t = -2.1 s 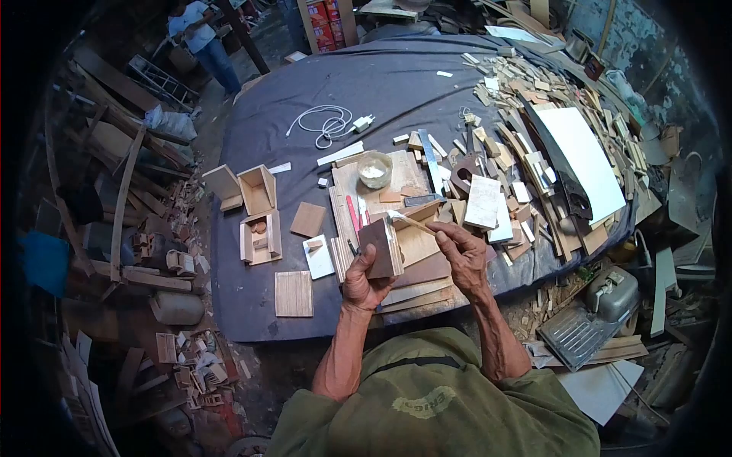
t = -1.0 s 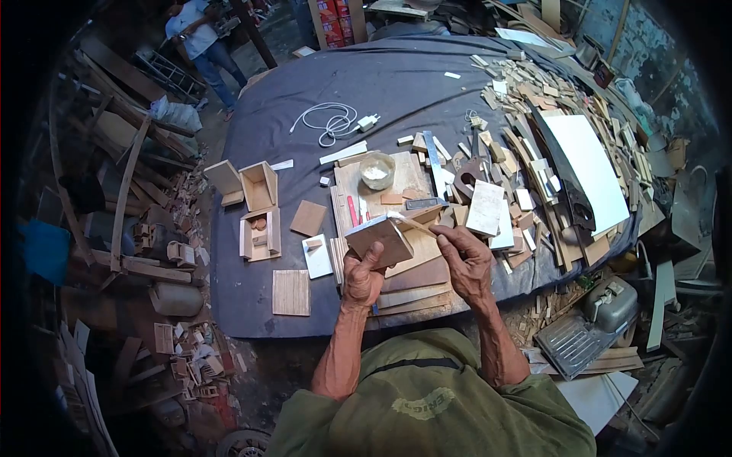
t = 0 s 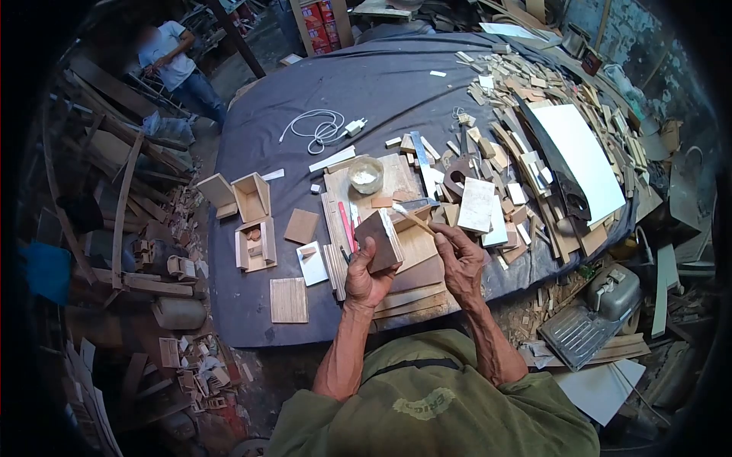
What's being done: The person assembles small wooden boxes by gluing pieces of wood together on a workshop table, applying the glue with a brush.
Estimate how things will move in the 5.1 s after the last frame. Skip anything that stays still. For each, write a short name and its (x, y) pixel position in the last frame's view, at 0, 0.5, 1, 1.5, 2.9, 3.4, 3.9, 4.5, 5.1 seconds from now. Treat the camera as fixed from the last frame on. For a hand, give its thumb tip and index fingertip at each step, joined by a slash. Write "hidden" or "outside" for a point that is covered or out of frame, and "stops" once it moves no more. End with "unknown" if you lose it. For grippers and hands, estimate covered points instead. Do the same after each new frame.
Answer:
wooden-handled glue brush: (414, 218) (411, 215) (412, 226) (420, 238) (375, 165) (365, 171) (365, 176) (381, 149) (381, 170)
small brown plywood square: (379, 240) (381, 238) (381, 235) (379, 233) (336, 194) (334, 183) (333, 181) (323, 185) (353, 180)
left hand: (364, 239)/(378, 230) (369, 235)/(380, 224) (371, 233)/(382, 222) (366, 231)/(378, 222) (324, 194)/(331, 180) (324, 181)/(329, 177) (324, 177)/(331, 172) (313, 183)/(320, 175) (334, 179)/(351, 172)
right hand: (436, 237)/(432, 225) (437, 233)/(431, 222) (438, 235)/(430, 226) (445, 242)/(435, 236) (388, 160)/(390, 161) (374, 162)/(374, 163) (373, 169)/(379, 168) (401, 145)/(400, 154) (404, 181)/(399, 173)

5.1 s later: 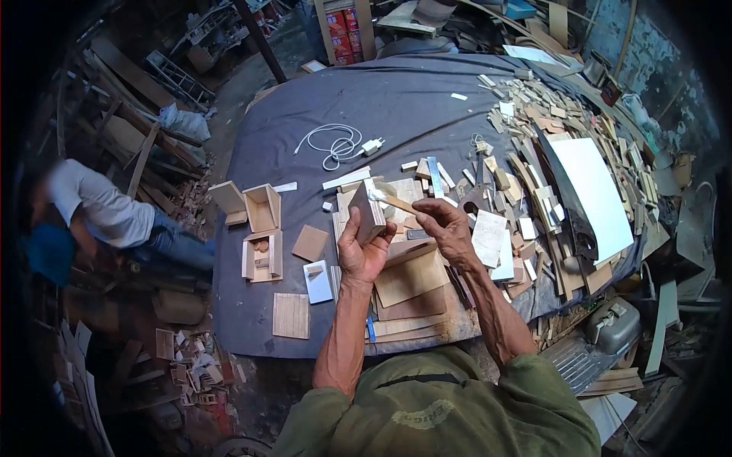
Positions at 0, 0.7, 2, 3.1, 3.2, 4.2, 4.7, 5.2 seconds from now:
wooden-handled glue brush: (396, 202) (407, 197) (447, 231) (524, 251) (522, 253) (510, 251) (489, 255) (478, 267)
small brown plywood square: (367, 211) (375, 222) (412, 245) (488, 257) (489, 258) (471, 273) (467, 277) (440, 263)
left hand: (348, 209)/(366, 202) (358, 219)/(378, 211) (396, 238)/(416, 233) (485, 273)/(479, 259) (486, 274)/(481, 260) (464, 281)/(468, 265) (454, 277)/(469, 267) (428, 267)/(442, 256)
right hand: (418, 216)/(414, 207) (435, 212)/(425, 203) (469, 259)/(467, 245) (538, 283)/(539, 271) (540, 285)/(539, 272) (529, 277)/(521, 265) (514, 276)/(508, 265) (502, 285)/(495, 274)

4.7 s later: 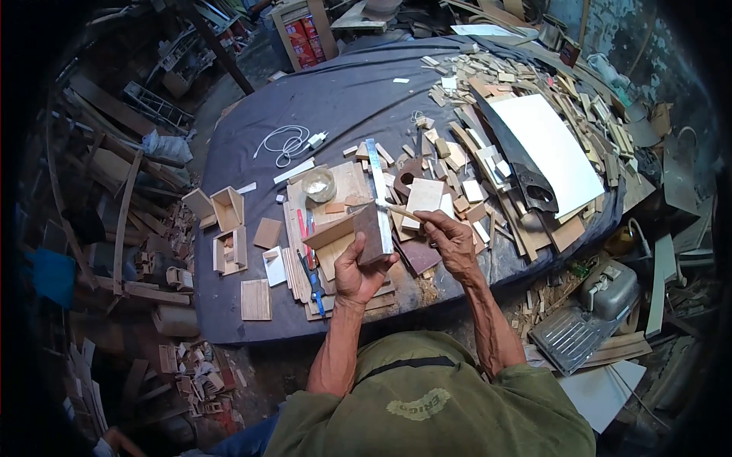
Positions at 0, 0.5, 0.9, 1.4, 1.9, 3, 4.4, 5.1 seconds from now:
wooden-handled glue brush: (400, 210) (393, 224) (365, 203) (345, 185) (318, 177) (328, 185) stops
small brown plywood square: (373, 232) (346, 222) (320, 213) (279, 209) (273, 241) (355, 255) (367, 234) (366, 232)
left hand: (357, 232)/(377, 223) (332, 226)/(348, 216) (304, 218)/(323, 210) (268, 215)/(278, 205) (270, 244)/(275, 238) (358, 242)/(343, 244) (344, 229)/(354, 210) (354, 211)/(356, 210)
right hand: (424, 226)/(415, 215) (414, 238)/(405, 227) (382, 216)/(375, 210) (360, 191)/(357, 190) (322, 171)/(328, 171) (358, 255)/(365, 242) (374, 251)/(378, 241) (375, 252)/(380, 242)

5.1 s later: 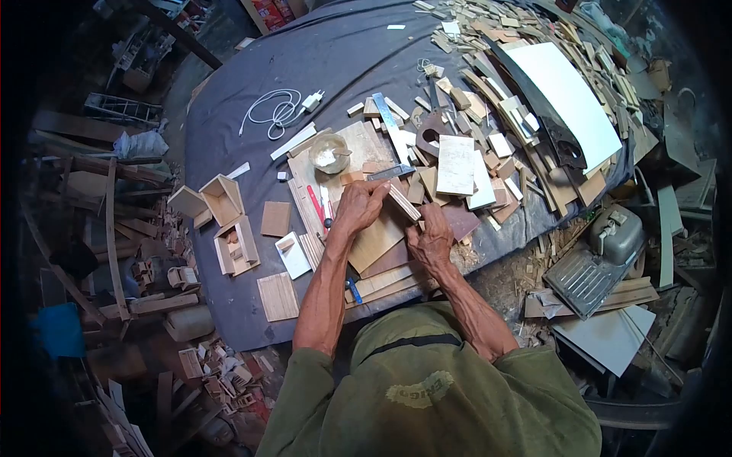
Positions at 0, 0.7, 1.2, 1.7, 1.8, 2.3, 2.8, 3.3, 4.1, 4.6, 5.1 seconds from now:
left hand: (388, 184)/(386, 182) (391, 185)/(387, 186) (390, 185)/(386, 187) (390, 185)/(387, 189) (391, 184)/(387, 190) (391, 184)/(386, 191) (392, 184)/(387, 191) (391, 182)/(385, 193) (390, 183)/(383, 192) (391, 181)/(379, 199) (390, 183)/(389, 187)
right hand: (415, 227)/(420, 215) (418, 231)/(426, 217) (420, 232)/(428, 220) (420, 231)/(428, 222) (417, 231)/(426, 224) (420, 229)/(427, 221) (420, 229)/(428, 220) (418, 231)/(427, 221) (424, 226)/(427, 221) (423, 225)/(426, 221) (438, 214)/(428, 207)

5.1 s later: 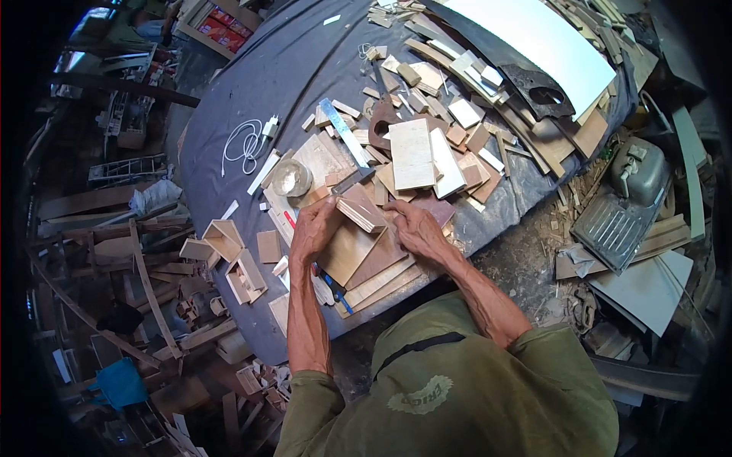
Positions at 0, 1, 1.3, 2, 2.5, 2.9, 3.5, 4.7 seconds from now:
small brown plywood square: (360, 208) (352, 234) (350, 231) (328, 208) stops
L-shaped plywood box assembly: (345, 246) (344, 262) (343, 262) (333, 245) (335, 242) (332, 246) (292, 276) (292, 276)
pale rectangular plywood panel: (412, 154) (412, 154) (412, 154) (412, 154) (412, 154) (410, 148) (424, 155) (382, 228)
left hand: (334, 202)/(340, 203) (328, 229)/(335, 218) (325, 226)/(332, 217) (309, 218)/(307, 209) (314, 217)/(312, 220) (313, 225)/(308, 218) (331, 261)/(322, 240) (356, 250)/(315, 233)
right hand: (400, 216)/(390, 209) (392, 223)/(370, 211) (393, 231)/(364, 217) (385, 246)/(373, 231) (359, 260)/(360, 234) (383, 201)/(399, 179) (409, 201)/(426, 167) (395, 246)/(389, 232)

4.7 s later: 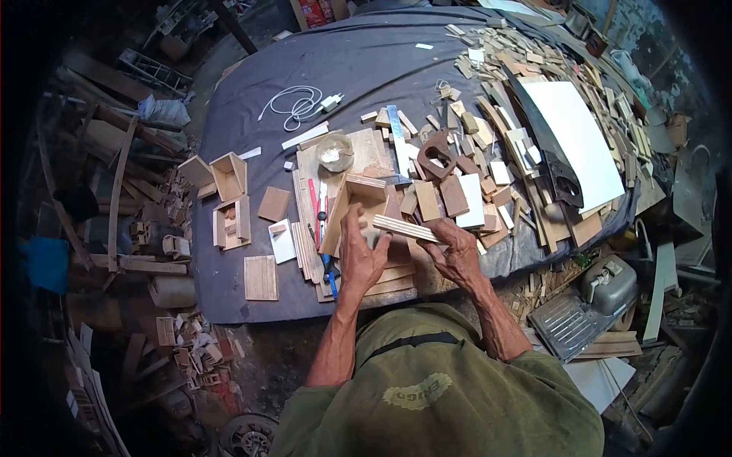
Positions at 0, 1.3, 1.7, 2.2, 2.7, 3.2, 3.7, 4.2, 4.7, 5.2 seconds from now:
pale rectangular plywood panel: (406, 230) (370, 216) (370, 216) (372, 218) (372, 216) (373, 212) (372, 212) (374, 213) stops
left hand: (386, 235)/(360, 202) (332, 206)/(331, 213) (331, 203)/(331, 222) (333, 203)/(332, 217) (335, 201)/(335, 207) (337, 196)/(336, 200) stops
right hand: (425, 243)/(426, 229) (384, 228)/(383, 212) (385, 229)/(381, 212) (385, 228)/(382, 214) (386, 227)/(383, 212) (386, 221)/(382, 205) (386, 222)/(383, 206) (388, 221)/(388, 199) (391, 222)/(393, 207) (390, 223)/(393, 208)

